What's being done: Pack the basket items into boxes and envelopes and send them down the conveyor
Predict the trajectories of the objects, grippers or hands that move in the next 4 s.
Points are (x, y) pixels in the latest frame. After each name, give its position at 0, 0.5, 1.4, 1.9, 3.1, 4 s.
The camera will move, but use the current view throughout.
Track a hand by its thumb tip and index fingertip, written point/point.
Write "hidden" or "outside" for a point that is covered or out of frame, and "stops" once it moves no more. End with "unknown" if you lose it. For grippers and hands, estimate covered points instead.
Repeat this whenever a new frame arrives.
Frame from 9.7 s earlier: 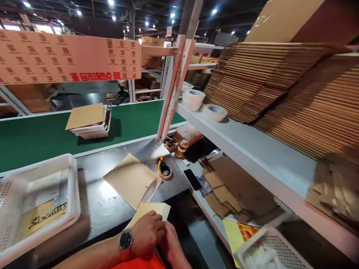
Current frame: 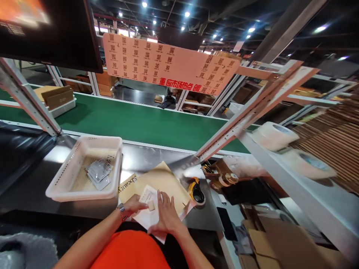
yellow card with black lettering: (132, 188) (132, 188) (132, 188) (131, 191) (132, 205) (151, 205)
white flat packet: (150, 211) (152, 219) (148, 210) (142, 212) (138, 220) hidden
left hand: (152, 207)/(150, 208) (154, 220)/(150, 220) (136, 209)/(134, 212) (133, 206)/(134, 209) unknown
right hand: (150, 227)/(157, 191) (156, 237)/(161, 211) (147, 219)/(151, 207) unknown

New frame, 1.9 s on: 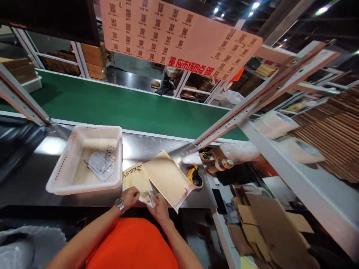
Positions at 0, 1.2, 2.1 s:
yellow card with black lettering: (137, 182) (142, 196) (164, 196)
white flat packet: (147, 199) (146, 207) hidden

